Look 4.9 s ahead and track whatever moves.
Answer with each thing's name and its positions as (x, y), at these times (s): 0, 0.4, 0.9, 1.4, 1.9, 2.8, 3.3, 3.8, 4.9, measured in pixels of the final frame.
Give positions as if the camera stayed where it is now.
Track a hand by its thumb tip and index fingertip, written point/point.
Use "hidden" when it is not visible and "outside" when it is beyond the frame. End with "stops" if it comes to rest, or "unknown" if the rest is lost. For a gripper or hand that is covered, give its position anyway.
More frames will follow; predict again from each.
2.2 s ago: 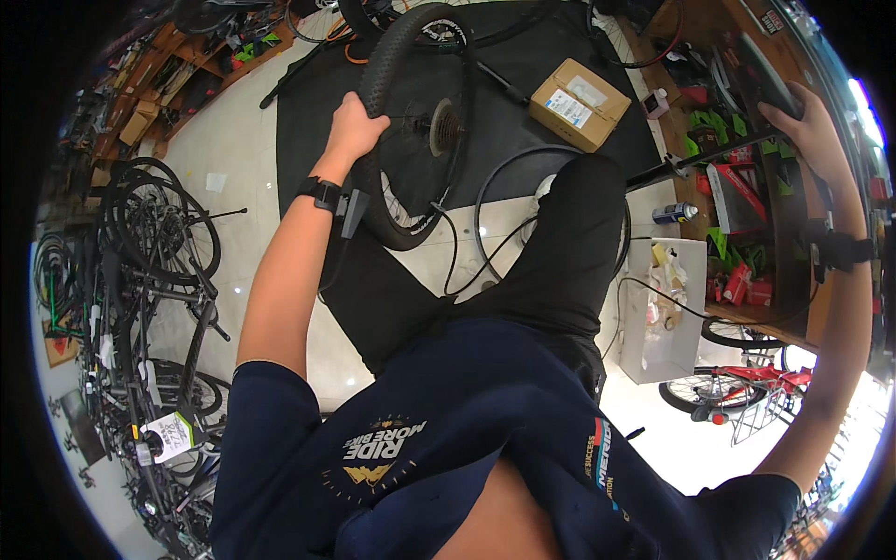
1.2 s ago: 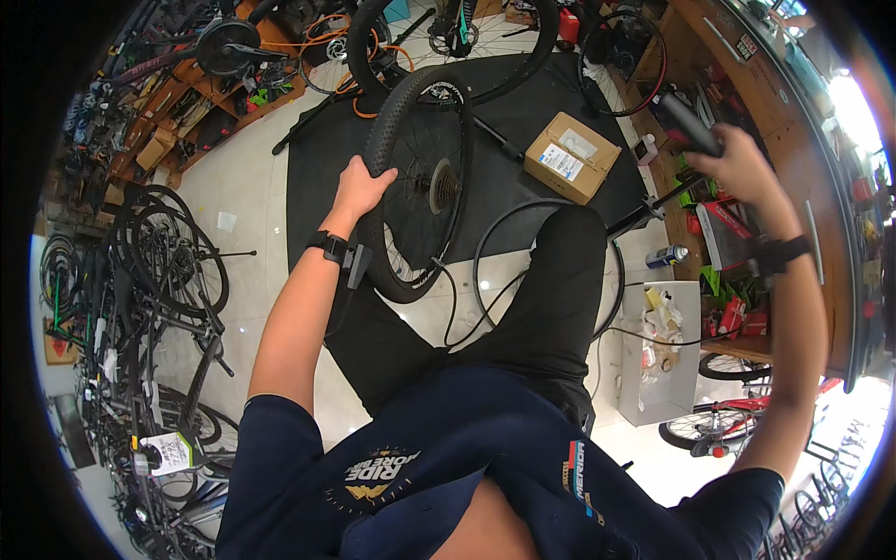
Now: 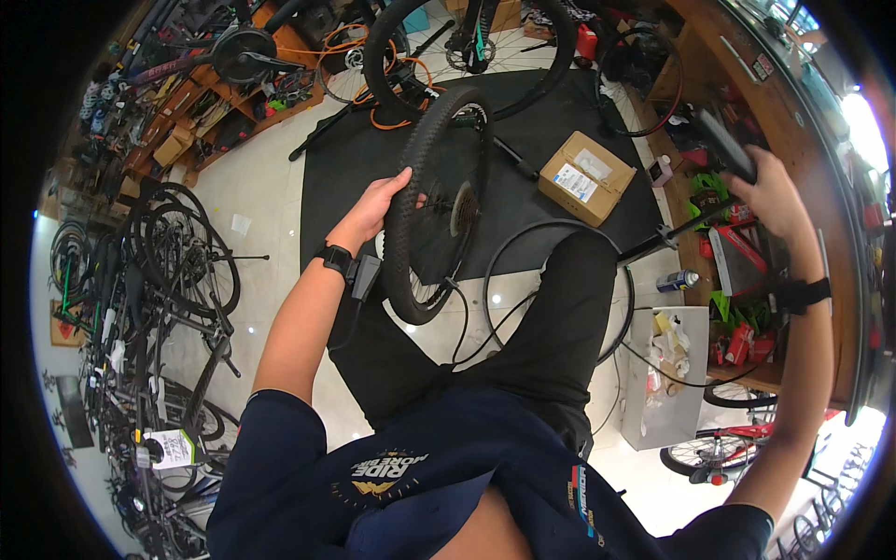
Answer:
black bicycle wheel with knobby tire and cassette: (437, 204) (438, 204) (435, 207) (434, 201) (451, 193) (457, 200) (461, 202) (459, 203) (437, 206)
black floor pump with T-handle: (669, 235) (658, 242) (671, 242) (672, 237) (660, 248) (645, 265) (644, 262) (643, 264) (644, 251)
left hand: (408, 166)/(421, 187) (408, 168)/(407, 170) (405, 175)/(387, 161) (404, 177)/(381, 155) (412, 178)/(390, 155) (403, 148)/(408, 157) (410, 156)/(415, 166) (406, 157)/(411, 169) (412, 185)/(390, 154)
right hand: (727, 182)/(740, 170) (670, 219)/(687, 209) (704, 201)/(722, 185) (696, 207)/(712, 199) (669, 229)/(689, 224) (652, 221)/(668, 221) (653, 223)/(667, 220) (651, 221)/(669, 217) (657, 227)/(673, 225)

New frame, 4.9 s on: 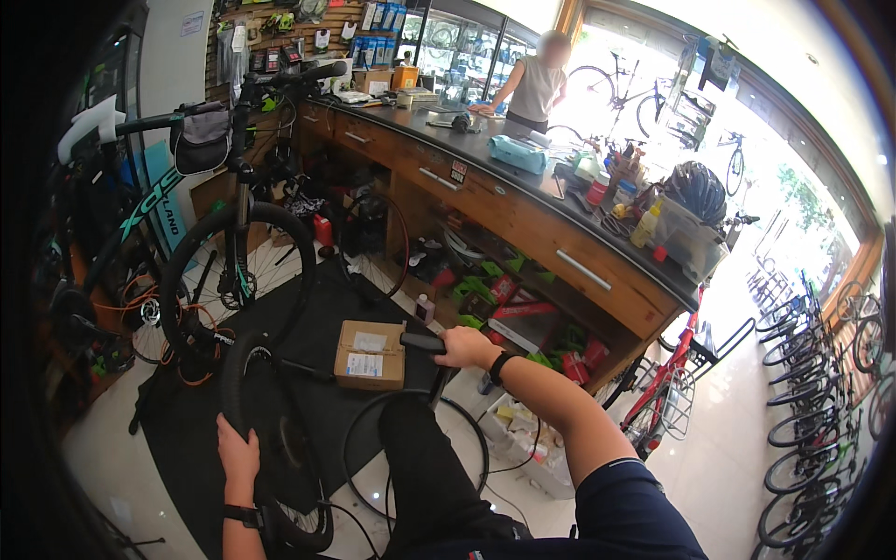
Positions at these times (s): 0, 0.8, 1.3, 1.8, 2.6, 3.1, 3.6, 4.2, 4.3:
right hand: (438, 359)/(449, 348) (439, 358)/(449, 346) (407, 294)/(402, 273) (386, 113)/(332, 177) (466, 371)/(461, 335) (436, 361)/(448, 347) (439, 358)/(450, 347) stops

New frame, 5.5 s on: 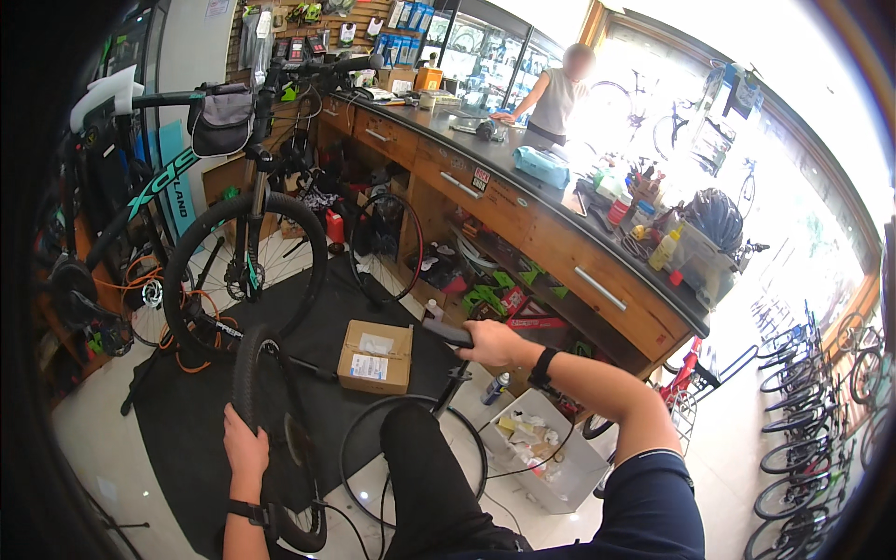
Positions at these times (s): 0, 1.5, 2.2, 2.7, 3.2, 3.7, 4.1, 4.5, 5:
left hand: (256, 428)/(226, 402) (248, 408)/(258, 418) (246, 407)/(249, 416) (237, 404)/(217, 395) (242, 414)/(216, 396) (246, 416)/(220, 395) (248, 413)/(221, 392) (246, 412)/(222, 398) (234, 413)/(208, 397)
right hand: (461, 353)/(468, 337) (449, 364)/(458, 345) (466, 339)/(474, 316) (448, 366)/(458, 351) (474, 342)/(477, 329) (465, 342)/(472, 322) (454, 368)/(459, 343) (484, 294)/(486, 276) (462, 343)/(468, 318)

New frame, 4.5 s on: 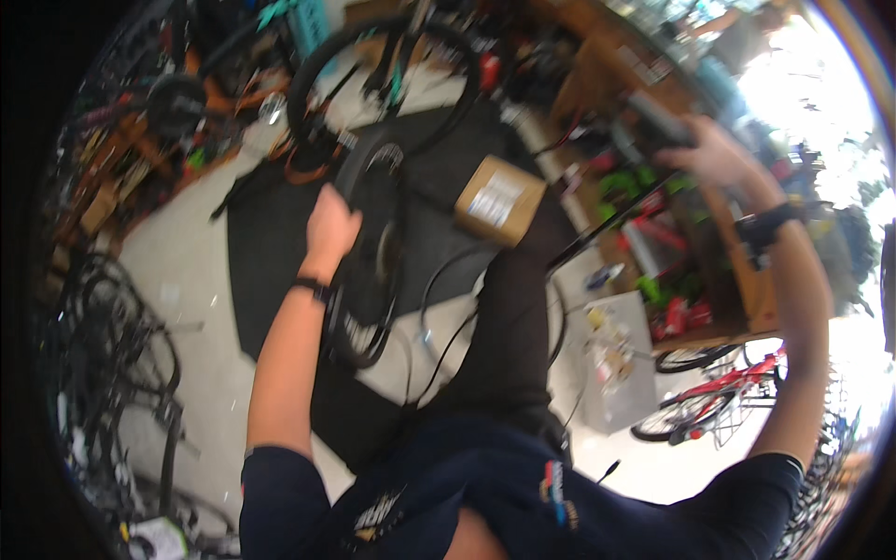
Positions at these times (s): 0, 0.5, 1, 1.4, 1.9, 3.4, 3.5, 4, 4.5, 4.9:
black bicycle wheel with knobby tire and cassette: (364, 249) (365, 249) (362, 258) (366, 253) (367, 252) (376, 248) (376, 246) (384, 243) (381, 248) (377, 251)
black floor pump with T-handle: (605, 227) (586, 242) (587, 233) (586, 237) (587, 241) (582, 245) (581, 246) (583, 248) (577, 255) (601, 237)
left hand: (353, 212)/(331, 195) (340, 211)/(315, 192) (338, 216)/(312, 201) (342, 211)/(315, 194) (339, 190)/(341, 211) (342, 196)/(355, 214) (342, 195)/(355, 213) (360, 211)/(338, 207) (354, 228)/(334, 206) (355, 226)/(334, 209)
right hand: (657, 165)/(660, 152) (604, 212)/(618, 191) (651, 145)/(659, 123) (609, 202)/(620, 184) (601, 212)/(616, 199) (588, 225)/(602, 213) (588, 225)/(602, 214) (588, 229)/(601, 218) (584, 236)/(599, 242) (626, 197)/(643, 200)

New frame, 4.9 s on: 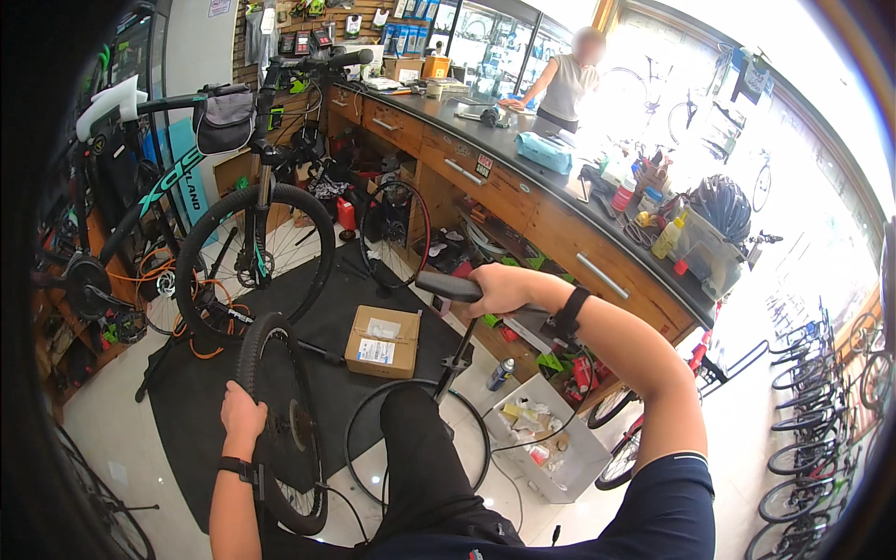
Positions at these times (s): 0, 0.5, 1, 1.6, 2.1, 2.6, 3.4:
left hand: (258, 404)/(237, 393) (262, 391)/(244, 387) (252, 392)/(236, 387) (249, 386)/(234, 380) (256, 392)/(235, 381) (256, 385)/(238, 386) (255, 385)/(225, 375)
right hand: (465, 317)/(485, 311) (459, 331)/(470, 317) (450, 352)/(463, 339) (467, 311)/(482, 299) (450, 348)/(466, 334) (464, 319)/(476, 306) (454, 333)/(468, 320)

